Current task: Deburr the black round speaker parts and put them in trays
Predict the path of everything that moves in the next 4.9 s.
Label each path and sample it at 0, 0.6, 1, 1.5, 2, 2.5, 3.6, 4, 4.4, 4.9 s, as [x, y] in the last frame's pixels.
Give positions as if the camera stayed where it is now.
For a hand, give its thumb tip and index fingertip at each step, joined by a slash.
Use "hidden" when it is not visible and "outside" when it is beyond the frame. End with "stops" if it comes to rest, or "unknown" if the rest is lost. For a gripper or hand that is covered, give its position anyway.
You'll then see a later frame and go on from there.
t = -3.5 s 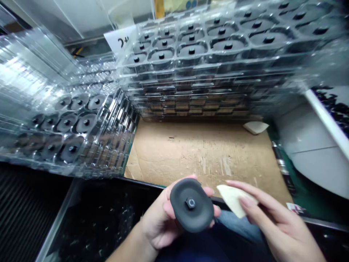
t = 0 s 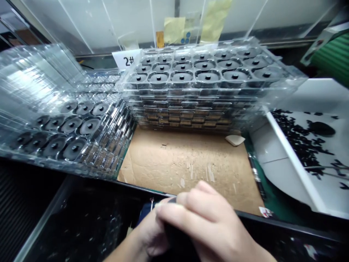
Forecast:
black round speaker part: hidden [172, 188] [171, 202] [178, 212] [170, 205] hidden [174, 189] [172, 204] [170, 207] [163, 198]
cream wedge sponge: [162, 205] [213, 193] [167, 183] [164, 198] [201, 183] [154, 196] [174, 202] [183, 175] [204, 192] [193, 180]
right hand: [192, 217]/[172, 206] [207, 195]/[199, 179] [177, 192]/[165, 182] [189, 199]/[170, 198] [203, 188]/[194, 180] [182, 196]/[164, 195] [187, 199]/[171, 191] [196, 180]/[180, 176] [210, 199]/[201, 190] [197, 183]/[186, 175]

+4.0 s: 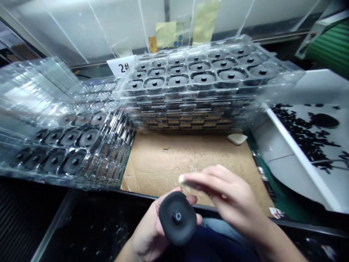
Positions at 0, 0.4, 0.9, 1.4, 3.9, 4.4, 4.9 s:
black round speaker part: [178, 217] [177, 220] [169, 210] [174, 195] [63, 117] [22, 122] [52, 120]
cream wedge sponge: [187, 182] [211, 196] [198, 186] [159, 201] [201, 181] stops
left hand: [174, 229]/[186, 195] [164, 233]/[179, 191] [155, 225]/[166, 181] [165, 213]/[169, 178] [51, 119]/[52, 124] [24, 119]/[26, 122] [132, 141]/[135, 138]
right hand: [201, 188]/[184, 184] [218, 205]/[207, 195] [202, 188]/[190, 181] [181, 215]/[161, 202] unknown

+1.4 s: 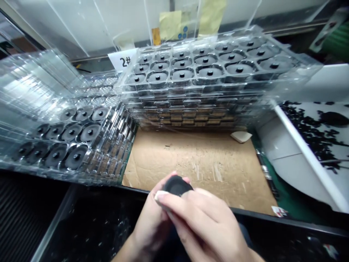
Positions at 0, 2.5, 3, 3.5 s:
black round speaker part: [177, 192] [64, 111] [23, 116] [53, 115]
cream wedge sponge: [162, 198] [204, 178] stops
left hand: [169, 210]/[172, 175] [51, 113]/[53, 118] [24, 113]/[27, 116] [134, 137]/[137, 134]

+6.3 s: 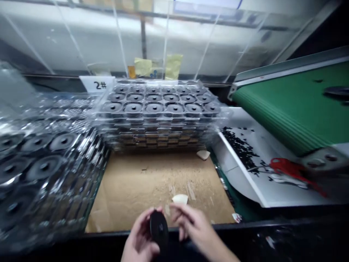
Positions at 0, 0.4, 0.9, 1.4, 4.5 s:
black round speaker part: hidden [134, 233] [152, 230] [160, 233] [196, 197]
cream wedge sponge: [181, 199] [178, 202] [170, 214] [176, 249] [191, 206]
red air blow gun: [288, 169] hidden hidden hidden [294, 176]
right hand: [175, 218]/[168, 204] [175, 205]/[175, 198] [171, 219]/[163, 207] [182, 242]/[169, 239] [286, 186]/[290, 172]

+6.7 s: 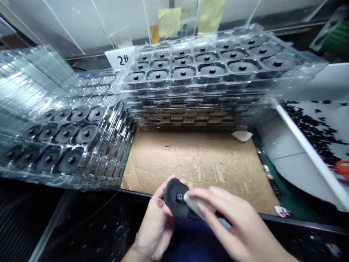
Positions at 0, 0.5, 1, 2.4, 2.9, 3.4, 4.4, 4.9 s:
black round speaker part: [178, 198] [182, 188] [175, 174] [190, 194] [197, 220] [194, 223] [182, 201] [178, 194]
cream wedge sponge: [196, 205] [192, 211] [200, 182] [189, 202] [188, 203] [211, 177] [178, 200] [199, 185]
left hand: [170, 197]/[172, 178] [179, 190]/[175, 172] [172, 175]/[168, 162] [194, 195]/[189, 177] [195, 211]/[199, 192] [189, 223]/[198, 195] unknown
right hand: [200, 211]/[185, 200] [201, 198]/[188, 189] [203, 180]/[195, 175] [201, 202]/[185, 193] [220, 221]/[194, 209] [211, 183]/[200, 176] [205, 207]/[184, 207] [203, 185]/[195, 180]

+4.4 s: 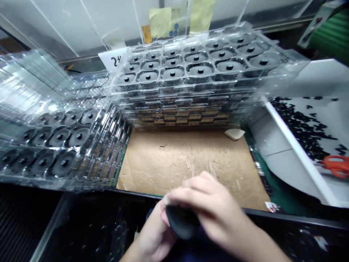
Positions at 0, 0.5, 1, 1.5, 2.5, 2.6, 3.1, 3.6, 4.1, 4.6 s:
black round speaker part: [171, 200] [168, 193] [174, 199] [196, 227] [187, 213] [189, 212] [187, 218] [178, 205] [169, 182] [175, 189]
cream wedge sponge: [168, 199] [192, 184] [171, 194] [187, 209] [227, 193] [221, 199] [189, 203] [168, 198] [195, 186] [169, 182]
right hand: [189, 205]/[170, 206] [195, 184]/[188, 179] [186, 193]/[174, 185] [193, 215]/[177, 206] [225, 195]/[216, 184] [225, 201]/[211, 189] [197, 208]/[176, 211] [188, 201]/[172, 204] [195, 182]/[186, 179] [192, 185]/[178, 173]

